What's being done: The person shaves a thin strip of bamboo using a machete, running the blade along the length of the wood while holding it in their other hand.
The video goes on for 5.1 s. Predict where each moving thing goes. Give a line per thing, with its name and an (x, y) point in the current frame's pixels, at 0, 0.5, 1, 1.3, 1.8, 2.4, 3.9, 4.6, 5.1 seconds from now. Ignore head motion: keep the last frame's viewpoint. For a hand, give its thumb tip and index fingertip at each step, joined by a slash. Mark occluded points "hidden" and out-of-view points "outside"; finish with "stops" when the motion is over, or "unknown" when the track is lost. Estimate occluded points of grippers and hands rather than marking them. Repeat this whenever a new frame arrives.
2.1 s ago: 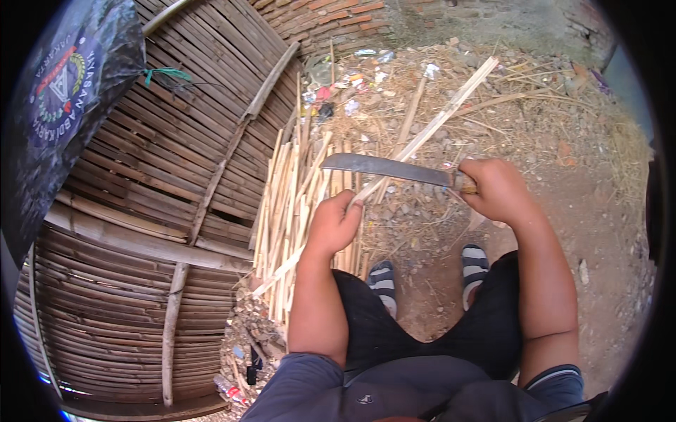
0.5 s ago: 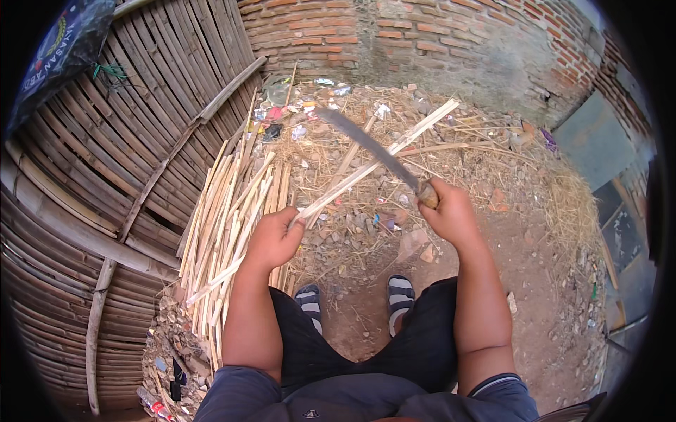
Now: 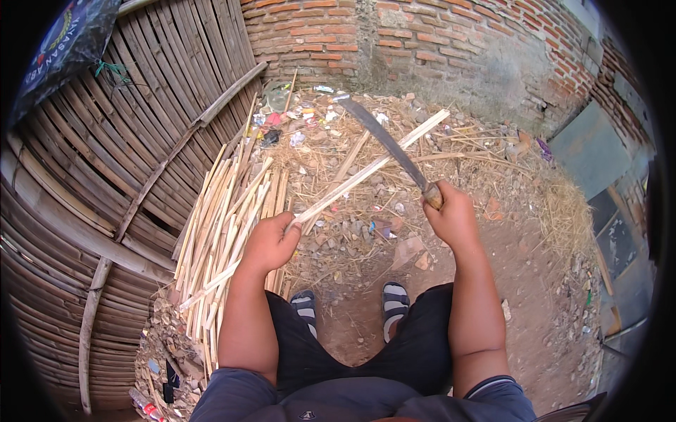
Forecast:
machete with wooden handle: (393, 148) (388, 154) (324, 214) (386, 157) (361, 174) (343, 197) (394, 153) (404, 150) (358, 180)
long pale bamboo strip: (316, 208) (314, 209) (329, 203) (312, 212) stops
right hand: (425, 205)/(432, 195) (420, 208)/(427, 198) (389, 234)/(391, 224) (416, 211)/(424, 200) (410, 217)/(416, 207) (399, 226)/(405, 215) (423, 206)/(430, 197) (423, 205)/(432, 198) (405, 220)/(411, 209)

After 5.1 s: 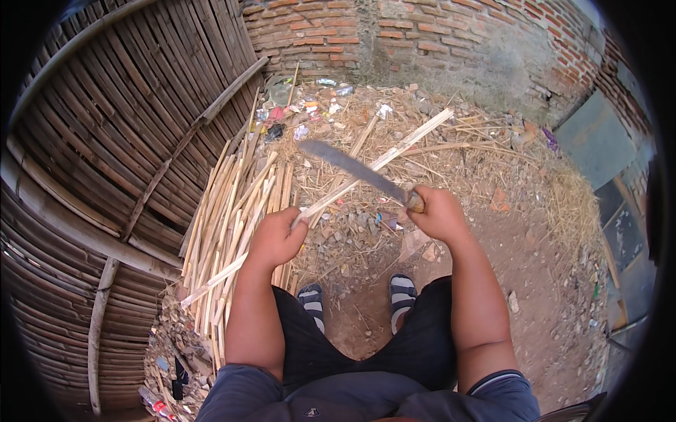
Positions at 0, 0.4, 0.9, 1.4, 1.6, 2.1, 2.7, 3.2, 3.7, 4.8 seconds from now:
machete with wooden handle: (362, 171) (351, 180) (396, 147) (394, 151) (398, 146) (393, 150) (361, 175) (336, 195) (394, 146) (372, 162)
right hand: (411, 210)/(417, 200) (403, 217)/(410, 208) (422, 202)/(430, 194) (421, 202)/(429, 193) (422, 202)/(430, 192) (423, 202)/(430, 192) (408, 212)/(415, 201) (398, 222)/(402, 212) (423, 201)/(430, 191) (413, 207)/(417, 196)

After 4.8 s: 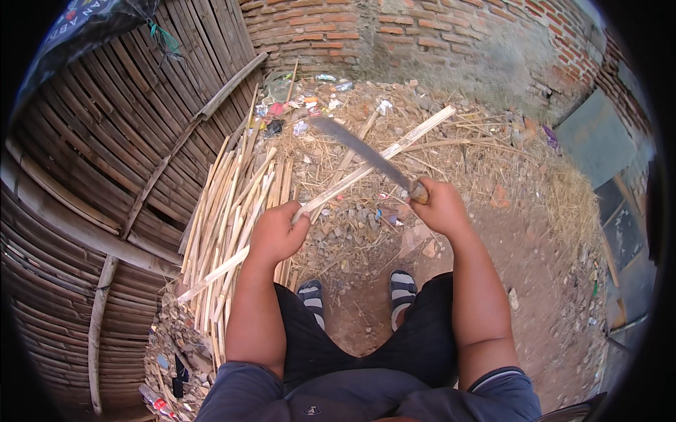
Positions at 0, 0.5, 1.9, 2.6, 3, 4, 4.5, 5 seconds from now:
machete with wooden handle: (373, 157) (334, 195) (337, 195) (339, 193) (387, 148) (346, 185) (357, 171) (396, 144)
right hand: (414, 203)/(418, 192) (396, 219)/(398, 208) (399, 221)/(401, 209) (397, 220)/(399, 208) (416, 204)/(422, 192) (403, 216)/(405, 204) (406, 212)/(412, 202) (423, 198)/(429, 190)

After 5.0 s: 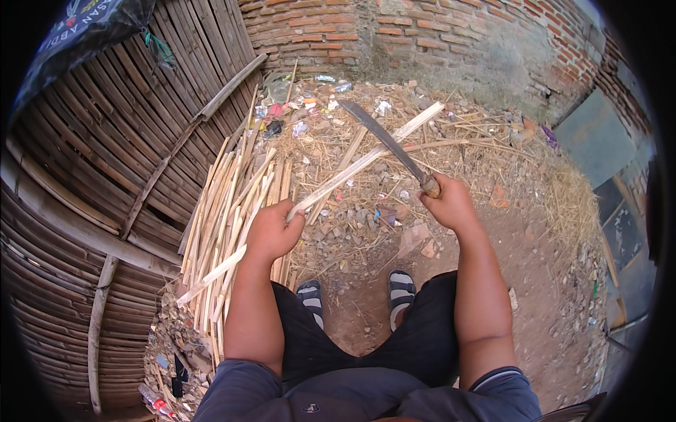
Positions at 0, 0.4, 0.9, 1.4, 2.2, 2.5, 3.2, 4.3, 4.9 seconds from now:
machete with wooden handle: (392, 145) (348, 182) (356, 173) (380, 156) (363, 172) (364, 172) (364, 173) (369, 161) (368, 165)
right hand: (418, 198)/(425, 190) (401, 215)/(404, 202) (405, 213)/(408, 200) (417, 204)/(421, 194) (408, 213)/(415, 202) (408, 214)/(415, 201) (408, 215)/(415, 202) (408, 206)/(415, 194) (412, 208)/(416, 197)

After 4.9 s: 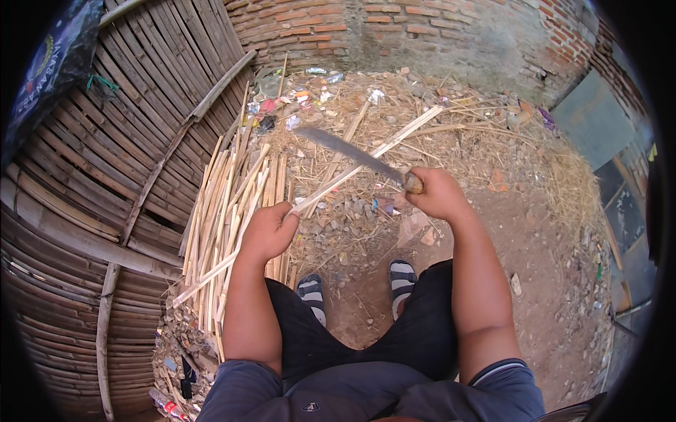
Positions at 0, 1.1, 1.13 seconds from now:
machete with wooden handle: (359, 155) (344, 166) (343, 172)

